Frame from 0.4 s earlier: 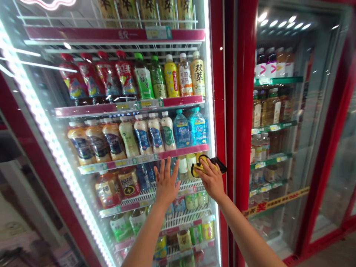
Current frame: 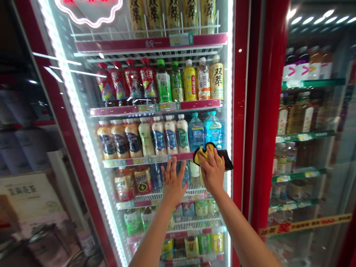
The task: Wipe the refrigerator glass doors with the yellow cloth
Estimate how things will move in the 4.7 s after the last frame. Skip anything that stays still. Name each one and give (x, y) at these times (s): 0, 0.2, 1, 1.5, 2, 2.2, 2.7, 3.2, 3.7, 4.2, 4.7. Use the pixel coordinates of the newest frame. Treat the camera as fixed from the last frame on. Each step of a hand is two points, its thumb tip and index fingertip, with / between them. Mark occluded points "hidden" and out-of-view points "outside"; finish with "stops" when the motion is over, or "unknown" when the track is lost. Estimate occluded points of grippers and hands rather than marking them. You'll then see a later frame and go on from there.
yellow cloth with black edging: (211, 157) (214, 167) (186, 158) (157, 152) (156, 152) (142, 172) (116, 166) (107, 166) (89, 169) (89, 173) (80, 159)
left hand: (185, 180)/(185, 162) (178, 184)/(179, 165) (197, 173)/(196, 156) (165, 164)/(168, 152) (162, 166)/(164, 153) (147, 180)/(153, 170) (130, 175)/(125, 162) (120, 174)/(115, 161) (104, 177)/(96, 163) (107, 180)/(84, 169) (100, 168)/(79, 155)
right hand: (205, 165)/(199, 155) (208, 173)/(199, 164) (212, 166)/(204, 150) (196, 160)/(188, 152) (183, 166)/(171, 159) (183, 170)/(167, 166) (165, 176)/(154, 164) (153, 183)/(144, 169) (132, 190)/(123, 176) (123, 192)/(112, 180) (115, 189)/(106, 176)

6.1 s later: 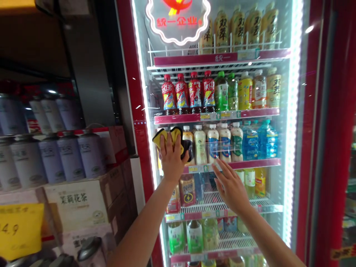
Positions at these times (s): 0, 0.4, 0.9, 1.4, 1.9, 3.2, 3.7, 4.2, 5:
yellow cloth with black edging: (171, 142) (194, 160) (217, 150) (234, 142) (256, 133) (291, 127) (299, 108) (289, 108) (291, 91)
left hand: (187, 152)/(182, 136) (203, 167)/(205, 154) (222, 159)/(226, 145) (239, 154)/(244, 139) (260, 146)/(268, 132) (298, 138)/(304, 129) (294, 119)/(303, 98) (268, 114)/(278, 96) (240, 115)/(248, 96)
right hand: (218, 177)/(211, 162) (230, 171)/(223, 160) (251, 168)/(242, 160) (266, 165)/(257, 155) (289, 154)/(279, 144) (340, 138)/(335, 123) (319, 123)/(318, 108) (281, 115)/(281, 101) (277, 99)/(271, 89)

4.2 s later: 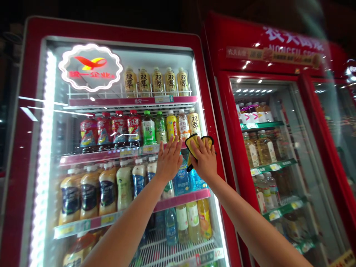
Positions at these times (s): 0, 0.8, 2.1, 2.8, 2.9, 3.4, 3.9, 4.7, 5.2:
yellow cloth with black edging: (199, 148) (195, 134) (108, 169) (69, 182) (63, 174) (34, 158) (35, 114) (42, 207) outside
left hand: (181, 155)/(183, 140) (153, 158)/(152, 142) (78, 200)/(78, 179) (6, 249)/(23, 220) (0, 252)/(16, 221) outside outside outside outside
right hand: (194, 155)/(192, 142) (187, 140)/(181, 132) (100, 179)/(86, 169) (56, 196)/(40, 190) (50, 186)/(37, 178) (19, 170)/(6, 166) (16, 120)/(15, 113) (21, 231)/(4, 228) outside

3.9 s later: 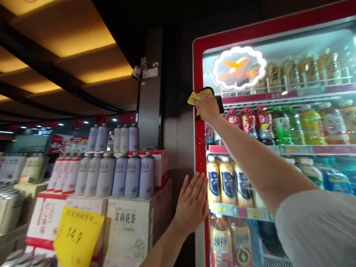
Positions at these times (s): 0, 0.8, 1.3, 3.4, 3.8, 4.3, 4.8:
yellow cloth with black edging: (204, 100) (218, 172) (230, 239) (213, 263) outside hidden hidden
red-framed glass refrigerator door: (281, 194) (281, 194) (281, 194) (290, 225) (300, 226) outside hidden
left hand: (205, 198)/(209, 179) (213, 216)/(207, 188) (211, 242)/(211, 209) (203, 203)/(209, 218) (205, 210)/(210, 228) outside unknown
right hand: (195, 105)/(192, 99) (211, 185)/(201, 179) (218, 265)/(210, 257) (200, 249)/(205, 241) (199, 266)/(205, 252) outside unknown

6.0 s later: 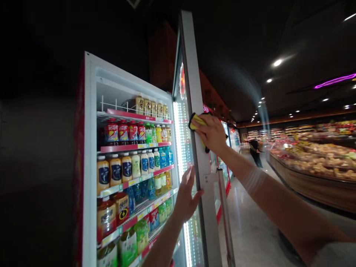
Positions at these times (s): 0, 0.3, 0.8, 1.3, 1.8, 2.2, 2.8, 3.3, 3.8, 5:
yellow cloth with black edging: (200, 128) (198, 128) (184, 81) (175, 70) (193, 99) (212, 155) (227, 197) (231, 209) (240, 242) (238, 222)
red-framed glass refrigerator door: (192, 167) (191, 168) (183, 165) (181, 161) (188, 165) (194, 160) (199, 163) (198, 163) (199, 163) (196, 165)
left hand: (202, 188)/(194, 167) (198, 165)/(193, 146) (189, 166)/(181, 148) (188, 167)/(178, 148) (196, 169)/(191, 148) (204, 175)/(202, 155) (208, 187)/(212, 169) (209, 186)/(213, 168) (218, 187)/(217, 166) (225, 185)/(225, 165)
right hand: (196, 130)/(191, 123) (195, 128)/(187, 119) (175, 82)/(172, 79) (175, 78)/(167, 70) (193, 106)/(184, 96) (212, 160)/(200, 150) (228, 204)/(216, 188) (229, 214)/(217, 204) (239, 243)/(228, 230) (238, 216)/(234, 202)

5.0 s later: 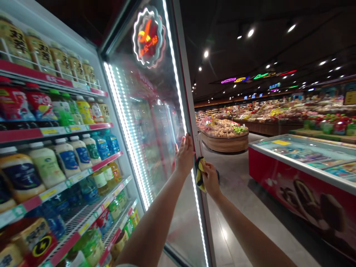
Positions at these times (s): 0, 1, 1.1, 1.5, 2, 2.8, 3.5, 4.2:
yellow cloth with black edging: (204, 174) (178, 105) (177, 102) (179, 106) (174, 93) (179, 71) (167, 69) (157, 84)
red-framed glass refrigerator door: (159, 145) (164, 133) (163, 131) (153, 118) stops
left hand: (192, 152)/(192, 135) (173, 129)/(175, 120) (174, 127)/(175, 118) (175, 124)/(174, 116) (167, 109)/(166, 100) (164, 95)/(163, 86) (162, 97)/(161, 89) (156, 99)/(153, 90)
right hand: (204, 170)/(199, 162) (181, 101)/(176, 97) (181, 93)/(178, 88) (177, 106)/(176, 100) (173, 96)/(172, 87) (178, 75)/(176, 67) (166, 73)/(164, 64) (159, 87)/(154, 81)

